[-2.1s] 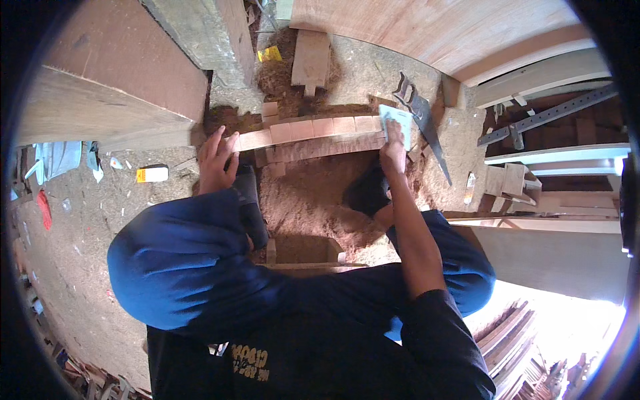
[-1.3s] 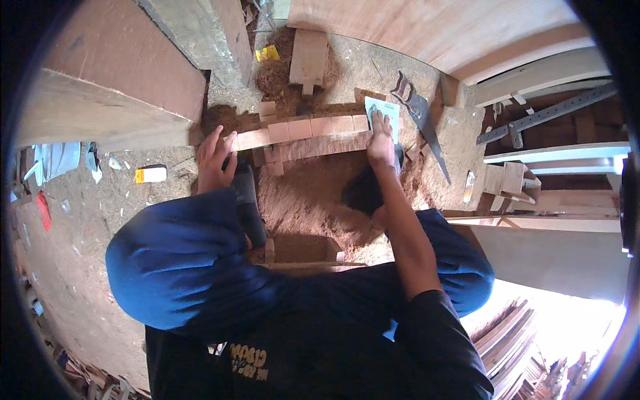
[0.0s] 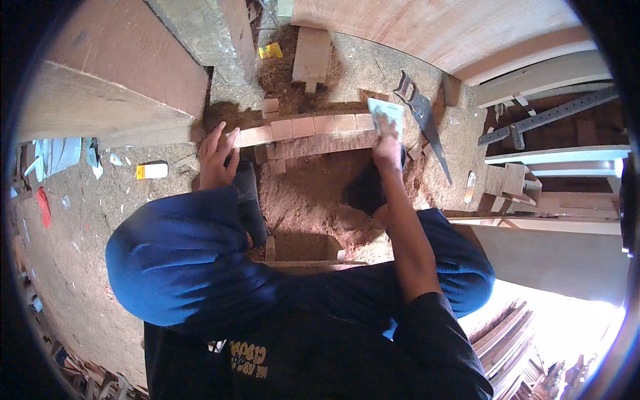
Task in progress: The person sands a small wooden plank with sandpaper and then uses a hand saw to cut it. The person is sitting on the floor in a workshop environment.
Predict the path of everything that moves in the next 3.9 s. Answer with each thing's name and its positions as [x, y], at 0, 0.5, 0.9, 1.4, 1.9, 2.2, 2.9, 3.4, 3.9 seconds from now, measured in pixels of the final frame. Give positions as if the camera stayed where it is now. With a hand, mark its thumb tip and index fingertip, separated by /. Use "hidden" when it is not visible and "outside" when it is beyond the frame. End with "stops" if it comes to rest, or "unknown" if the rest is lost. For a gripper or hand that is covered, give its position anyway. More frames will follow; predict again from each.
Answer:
folded sandpaper sheet with pale blue backing: [386, 118] [367, 120] [390, 120] [361, 118] [344, 118] [361, 125] [384, 123] [396, 123] [381, 121]
right hand: [377, 136]/[381, 114] [353, 137]/[361, 117] [371, 138]/[376, 117] [360, 142]/[356, 118] [342, 131]/[344, 112] [352, 136]/[351, 117] [362, 128]/[373, 111] [380, 122]/[387, 110] [367, 126]/[374, 111]

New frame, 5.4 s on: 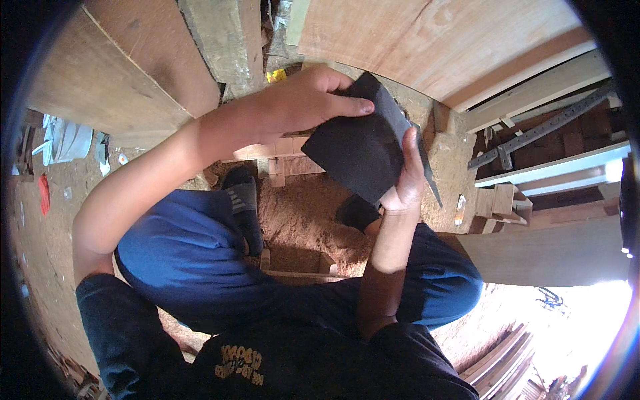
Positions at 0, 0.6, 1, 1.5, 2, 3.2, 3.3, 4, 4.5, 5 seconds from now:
folded sandpaper sheet with pale blue backing: [362, 138] [379, 134] [382, 144] [385, 142] [369, 139] [378, 140] [386, 141] [380, 143] [364, 140] [335, 142]
left hand: [374, 111]/[361, 116] [253, 140]/[249, 119] [230, 170]/[235, 149] [230, 161]/[232, 148] [230, 165]/[234, 150] [229, 167]/[235, 147] [230, 166]/[237, 147] [233, 167]/[237, 147] [233, 168]/[227, 158] [227, 168]/[222, 153]
right hand: [404, 127]/[381, 111] [372, 141]/[383, 130] [365, 156]/[375, 138] [371, 155]/[378, 138] [363, 153]/[368, 133] [370, 155]/[373, 135] [377, 155]/[383, 137] [366, 158]/[376, 143] [352, 162]/[360, 140] [329, 162]/[329, 140]

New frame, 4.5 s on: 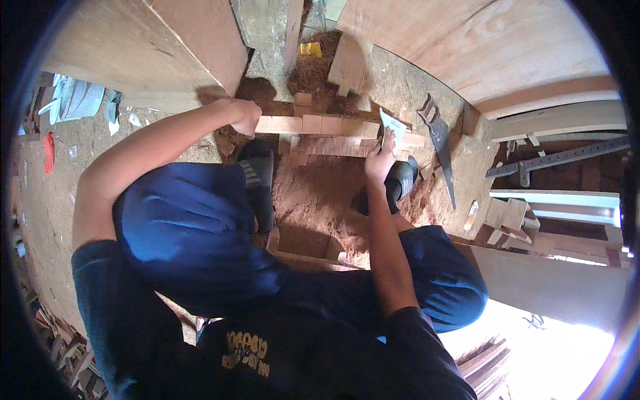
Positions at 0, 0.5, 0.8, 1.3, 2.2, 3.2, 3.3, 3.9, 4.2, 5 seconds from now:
folded sandpaper sheet with pale blue backing: [392, 128] [362, 126] [359, 123] [299, 122] [251, 128] [261, 123] [268, 119] [301, 120] [312, 123] [327, 122]
left hand: [251, 140]/[245, 128] [244, 138]/[240, 122] [237, 131]/[235, 123] [217, 124]/[232, 121] [215, 125]/[222, 116] [211, 130]/[223, 118] [212, 129]/[223, 116] [215, 128]/[222, 116] [225, 135]/[230, 116] [224, 134]/[229, 113]
right hand: [376, 149]/[388, 127] [353, 145]/[356, 122] [342, 149]/[351, 121] [298, 145]/[296, 120] [255, 156]/[246, 129] [264, 148]/[259, 120] [270, 145]/[266, 117] [293, 147]/[292, 121] [306, 150]/[310, 124] [330, 151]/[330, 124]

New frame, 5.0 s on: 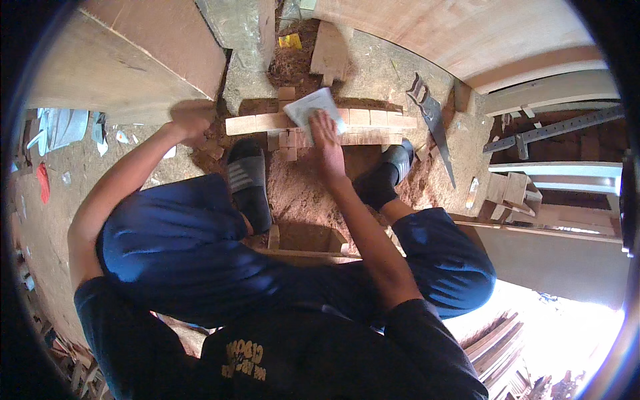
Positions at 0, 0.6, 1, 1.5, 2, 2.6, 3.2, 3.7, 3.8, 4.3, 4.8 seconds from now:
folded sandpaper sheet with pale blue backing: [315, 113] [361, 114] [411, 119] [399, 106] [401, 113] [407, 117] [359, 115] [342, 115] [346, 118] [294, 123] [254, 127]
left hand: [212, 138]/[215, 116] [208, 129]/[213, 116] [213, 144]/[214, 136] [199, 144]/[210, 138] [211, 129]/[216, 121] [206, 142]/[200, 136] [209, 134]/[214, 118] [204, 133]/[208, 117] [206, 135]/[208, 119] [219, 139]/[220, 124] [226, 140]/[221, 129]
right hand: [322, 143]/[319, 115] [360, 133]/[369, 113] [396, 134]/[401, 115] [385, 127]/[397, 109] [396, 131]/[406, 117] [389, 133]/[400, 118] [357, 139]/[361, 119] [335, 135]/[334, 113] [333, 135]/[334, 112] [284, 135]/[291, 115] [253, 145]/[249, 121]

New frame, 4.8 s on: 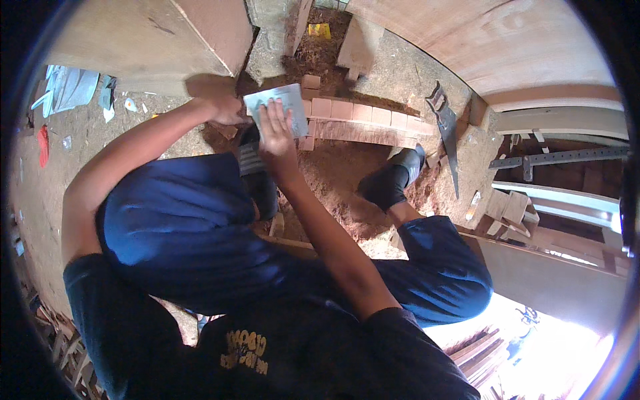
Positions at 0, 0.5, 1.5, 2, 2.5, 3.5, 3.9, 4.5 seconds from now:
folded sandpaper sheet with pale blue backing: [276, 112] [284, 108] [302, 108] [377, 120] [376, 115] [431, 134] [412, 126] [431, 132]
left hand: [242, 121]/[237, 109] [229, 118]/[227, 104] [242, 121]/[240, 102] [246, 124]/[243, 105] [233, 122]/[232, 97] [233, 133]/[226, 121] [226, 147]/[223, 137] [407, 388]/[441, 366]
right hand: [272, 130]/[272, 105] [268, 126]/[266, 99] [288, 125]/[292, 98] [354, 126]/[365, 108] [371, 124]/[373, 109] [408, 130]/[423, 119] [391, 127]/[404, 116] [407, 131]/[420, 120]

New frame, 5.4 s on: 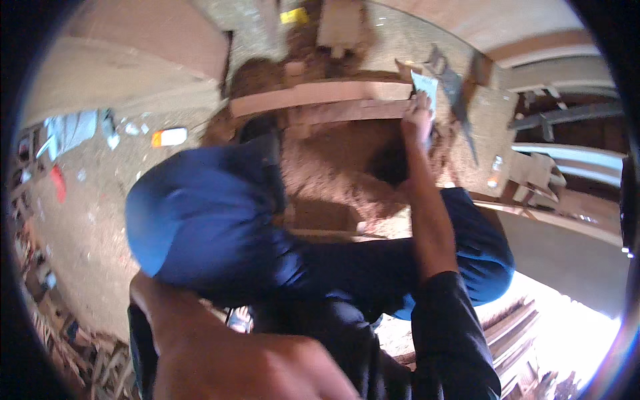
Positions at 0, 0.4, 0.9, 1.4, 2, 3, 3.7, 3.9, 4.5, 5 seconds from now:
folded sandpaper sheet with pale blue backing: [425, 93] [417, 94] [397, 88] [430, 95] [428, 97] [385, 86] [325, 92] [344, 82] [288, 91] [268, 101]
right hand: [415, 108]/[423, 96] [403, 105]/[414, 90] [396, 105]/[398, 84] [413, 108]/[419, 91] [408, 112]/[416, 94] [380, 111]/[384, 91] [333, 122]/[338, 95] [337, 115]/[341, 89] [289, 122]/[289, 101] [281, 123]/[263, 103]

